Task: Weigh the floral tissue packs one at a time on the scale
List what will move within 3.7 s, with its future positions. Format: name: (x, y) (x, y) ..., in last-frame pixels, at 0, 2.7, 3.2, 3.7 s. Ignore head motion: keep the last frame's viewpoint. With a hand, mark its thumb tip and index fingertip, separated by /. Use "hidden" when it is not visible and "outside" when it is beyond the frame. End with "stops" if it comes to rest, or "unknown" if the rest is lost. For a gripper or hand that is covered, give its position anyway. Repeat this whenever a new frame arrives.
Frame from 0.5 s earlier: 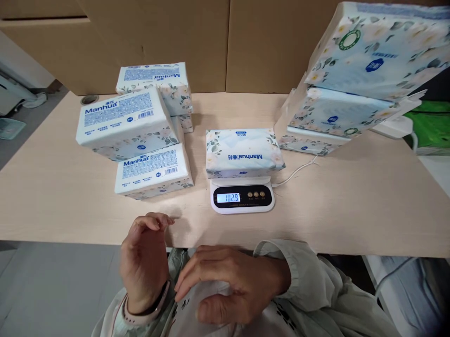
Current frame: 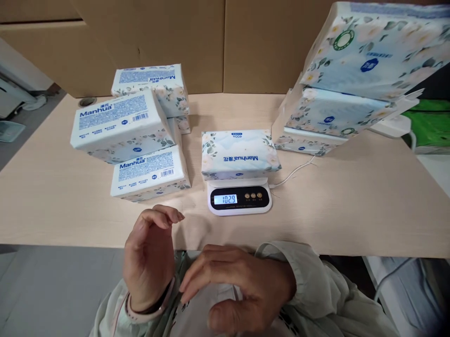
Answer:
floral tissue pack: (239, 154) (149, 111) (142, 106) (142, 106)
floral tissue pack: (376, 51) (376, 51) (376, 51) (375, 35)
left hand: (142, 220)/(166, 231) (143, 134)/(135, 101) (181, 46)/(224, 37) (302, 100)/(317, 82)
right hand: outside/(181, 305) (174, 140)/(146, 148) unknown

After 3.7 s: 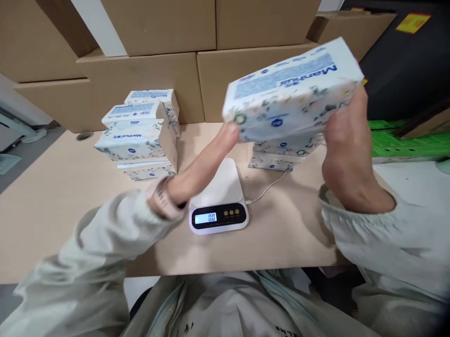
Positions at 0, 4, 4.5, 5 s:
floral tissue pack: (292, 92) (212, 131) stops
floral tissue pack: (287, 145) (287, 145) (288, 132) (223, 156)
right hand: (314, 127)/(328, 66) (217, 132)/(227, 119) (344, 129)/(332, 112) (255, 178)/(259, 142)

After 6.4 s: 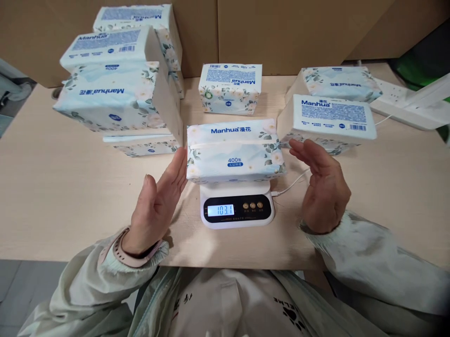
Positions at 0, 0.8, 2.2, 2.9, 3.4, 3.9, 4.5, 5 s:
floral tissue pack: (233, 150) (233, 150) (238, 56) (232, 36) stops
floral tissue pack: (329, 123) (329, 123) (329, 123) (329, 123) (279, 130) (241, 154) stops
right hand: (321, 178)/(310, 142) (317, 179)/(299, 145) (252, 84)/(273, 44) (408, 111)/(397, 94) (342, 163)/(347, 110) (325, 169)/(321, 135) (327, 170)/(307, 142) (324, 172)/(300, 147)

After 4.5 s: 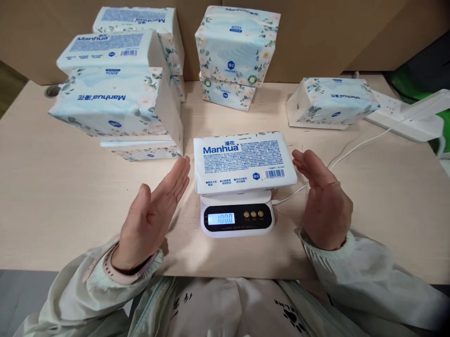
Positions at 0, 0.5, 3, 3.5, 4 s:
floral tissue pack: (243, 163) (243, 163) (233, 105) (225, 104) (225, 104)
floral tissue pack: (332, 102) (332, 102) (332, 102) (346, 95) (385, 75)
left hand: (142, 178)/(189, 161) (137, 179)/(188, 163) (223, 101)/(215, 88) unknown
right hand: (329, 184)/(310, 155) (326, 185)/(303, 158) (282, 121)/(269, 106) unknown

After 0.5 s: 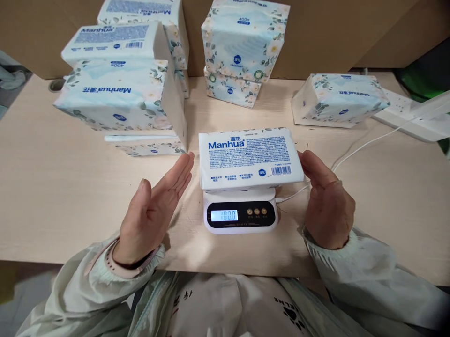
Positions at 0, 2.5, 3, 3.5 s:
floral tissue pack: (250, 159) (237, 101) (228, 100) (228, 100)
floral tissue pack: (339, 99) (339, 99) (355, 90) (398, 66)
left hand: (141, 173)/(192, 158) (229, 95)/(220, 83) unknown
right hand: (334, 183)/(309, 155) (289, 116)/(276, 102) unknown

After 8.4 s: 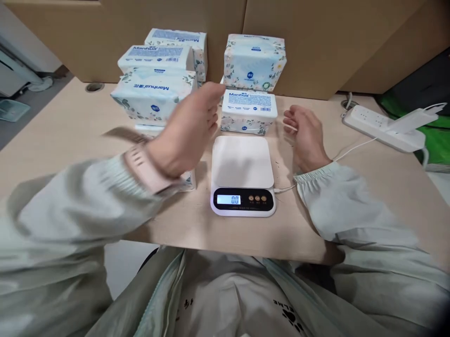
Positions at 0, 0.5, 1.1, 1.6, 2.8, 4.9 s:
floral tissue pack: (248, 111) (262, 97) (249, 145) stops
floral tissue pack: (184, 180) (184, 180) (184, 180) (184, 180) (184, 180) (237, 139)
right hand: (292, 107)/(287, 109) (296, 116)/(273, 101) (304, 174)/(300, 145) (311, 175)/(305, 149) (307, 175)/(298, 149) (289, 177)/(285, 135)

